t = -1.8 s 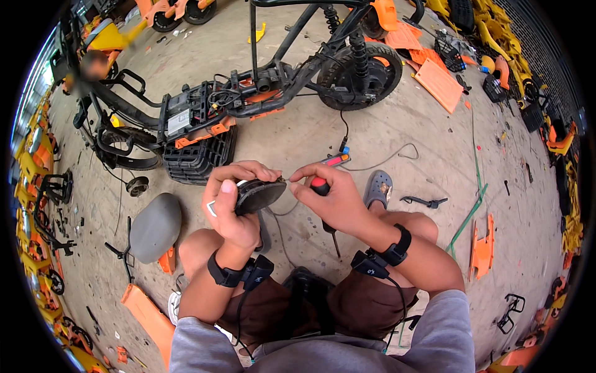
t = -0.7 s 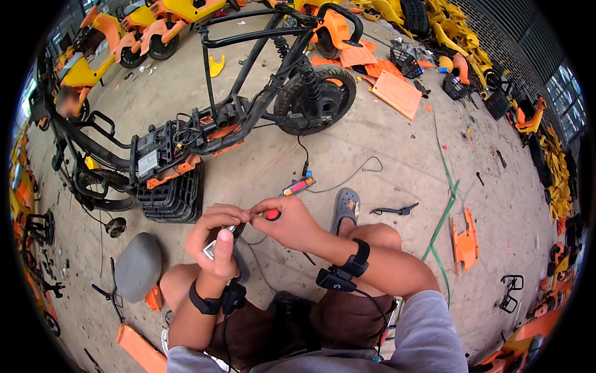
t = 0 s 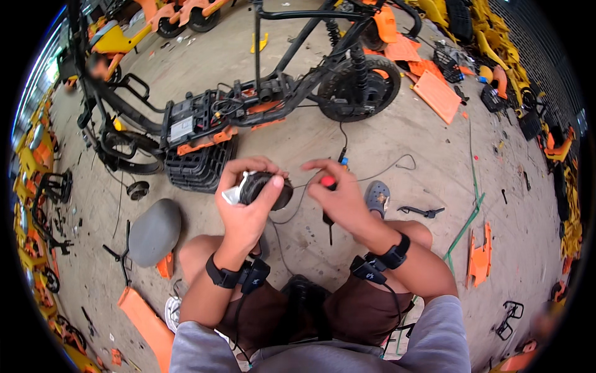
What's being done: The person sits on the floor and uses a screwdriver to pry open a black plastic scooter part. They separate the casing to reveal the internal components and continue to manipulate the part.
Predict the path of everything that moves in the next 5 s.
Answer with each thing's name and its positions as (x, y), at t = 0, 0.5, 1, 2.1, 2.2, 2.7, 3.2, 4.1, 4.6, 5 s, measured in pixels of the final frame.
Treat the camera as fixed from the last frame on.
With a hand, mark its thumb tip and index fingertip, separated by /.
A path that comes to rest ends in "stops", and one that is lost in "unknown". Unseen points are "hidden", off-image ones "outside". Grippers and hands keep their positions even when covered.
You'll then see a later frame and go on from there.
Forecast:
red and black screwdriver: (329, 200) (351, 194) (346, 173) (339, 167) (339, 167) (333, 173) (319, 191) (347, 172) (341, 175) (345, 168)
dark oval plastic lamp cover: (266, 191) (245, 187) (235, 192) (233, 191) (232, 191) (234, 192) (232, 190) (247, 192) stops
chrome lamp reflector: (233, 193) (205, 184) (194, 188) (185, 188) (185, 188) (186, 188) (185, 189) (213, 184) (201, 184) (200, 184)
left hand: (276, 181)/(263, 166) (247, 168)/(242, 157) (228, 185)/(220, 166) (218, 184)/(209, 164) (218, 184)/(209, 164) (219, 184)/(210, 165) (218, 183)/(209, 164) (242, 183)/(236, 166) (232, 182)/(225, 163) (232, 177)/(225, 162)
right hand: (309, 186)/(306, 168) (367, 156)/(365, 147) (405, 154)/(397, 150) (395, 158)/(386, 153) (399, 157)/(388, 152) (384, 161)/(380, 157) (363, 206)/(363, 187) (374, 173)/(397, 134) (373, 172)/(394, 136) (385, 165)/(399, 136)

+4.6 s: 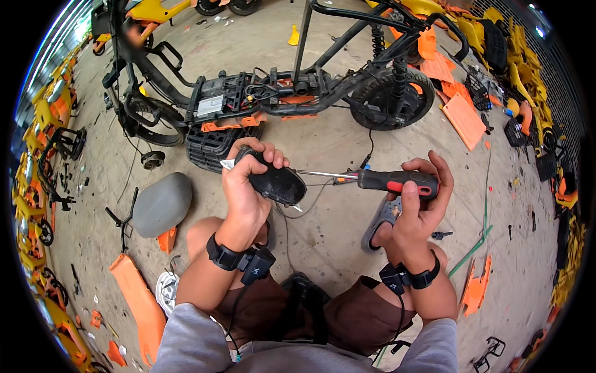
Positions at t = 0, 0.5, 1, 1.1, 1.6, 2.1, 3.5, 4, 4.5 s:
red and black screwdriver: (374, 180) (378, 174) (383, 168) (383, 167) (379, 183) (348, 188) (326, 238) (343, 175) (374, 197)
dark oval plastic lamp cover: (274, 179) (270, 179) (283, 185) (283, 183) (282, 181) (296, 188) (255, 178) (254, 171) (259, 169)
chrome lamp reflector: (228, 164) (227, 164) (254, 162) (252, 161) (268, 162) (288, 161) (234, 151) (265, 211) (285, 208)
left hand: (261, 167)/(258, 147) (261, 162)/(257, 146) (290, 152)/(285, 150) (290, 154)/(283, 150) (302, 163)/(294, 156) (317, 169)/(311, 162) (254, 135)/(264, 141) (234, 126)/(253, 135) (230, 128)/(249, 131)
right hand: (406, 184)/(431, 152) (419, 178)/(434, 152) (425, 169)/(431, 152) (423, 169)/(430, 152) (392, 171)/(413, 145) (330, 187)/(335, 162) (323, 241)/(327, 238) (333, 176)/(333, 171) (365, 190)/(364, 157)

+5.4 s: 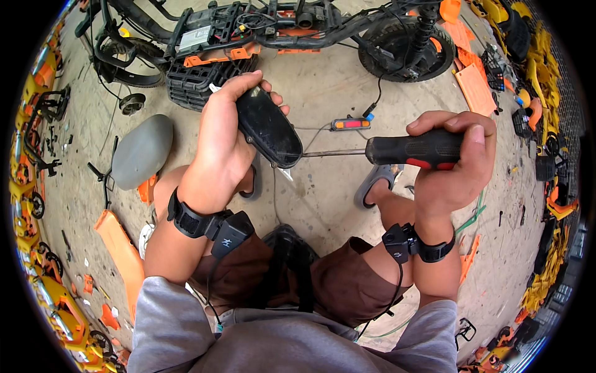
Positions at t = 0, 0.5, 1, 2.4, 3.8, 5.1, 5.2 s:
red and black screwdriver: (391, 150) (397, 152) hidden (357, 129) (360, 128) (366, 132) (361, 130)
dark oval plastic lamp cover: (267, 127) (266, 127) (160, 96) (253, 125) stops
chrome lamp reflector: (287, 173) (285, 173) hidden (267, 171) stops
left hand: (258, 73)/(263, 81) (253, 75)/(260, 84) (150, 59)/(154, 68) (244, 72)/(253, 82) (248, 75)/(253, 83) stops
right hand: (477, 127)/(455, 123) (448, 127)/(439, 123) (255, 35)/(284, 17) (421, 113)/(426, 56) (388, 125)/(421, 58) (385, 132)/(430, 63) (378, 135)/(419, 63)

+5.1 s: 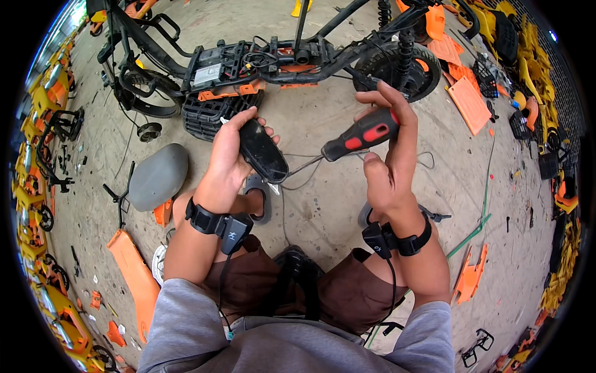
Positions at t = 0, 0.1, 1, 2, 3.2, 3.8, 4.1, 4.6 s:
red and black screwdriver: (343, 145) (341, 144) (369, 152) (321, 182) (343, 160) (346, 162) (342, 163) (340, 166)
dark oval plastic lamp cover: (263, 151) (262, 152) (262, 152) (272, 152) (280, 135) (286, 130) stops
chrome lamp reflector: (275, 187) (273, 188) (277, 188) (284, 189) (263, 163) (268, 157) stops
left hand: (255, 109)/(260, 119) (253, 109)/(260, 119) (254, 109)/(262, 118) (257, 110)/(269, 120) (260, 103)/(267, 101) (269, 101)/(279, 102) stops
right hand: (360, 144)/(384, 85) (356, 147)/(378, 87) (376, 133)/(395, 97) (306, 179)/(307, 173) (318, 165)/(319, 160) (318, 161)/(315, 163) (314, 166)/(313, 166) (314, 168)/(313, 166)

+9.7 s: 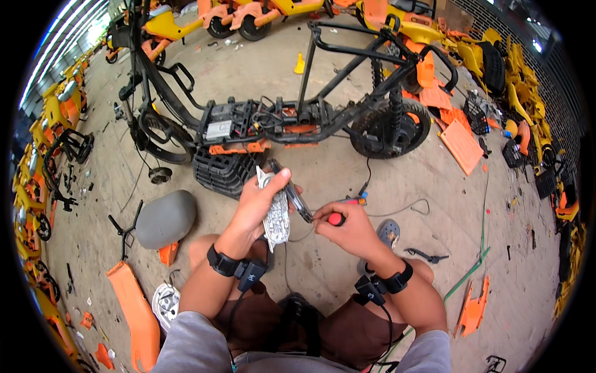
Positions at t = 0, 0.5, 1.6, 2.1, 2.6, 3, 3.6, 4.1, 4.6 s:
red and black screwdriver: (336, 220) (337, 220) (348, 214) (361, 216) (361, 220) stops
dark oval plastic lamp cover: (293, 194) (295, 195) (309, 182) (320, 172) (331, 173) (333, 180) (327, 173) stops
chrome lamp reflector: (275, 214) (277, 214) (290, 215) (285, 214) (288, 215) (281, 213) (278, 205) stops
left hand: (285, 170)/(285, 173) (287, 172)/(286, 174) (287, 163)/(304, 182) (271, 158)/(308, 183) (282, 165)/(304, 194) (296, 183)/(295, 180) (288, 175)/(289, 167) (284, 170)/(286, 163) (283, 172)/(283, 162)
right hand: (318, 224)/(315, 220) (317, 224)/(315, 221) (327, 207)/(327, 198) (346, 184)/(344, 182) (361, 178)/(357, 177) (365, 177)/(360, 177) (361, 183)/(355, 179) stops

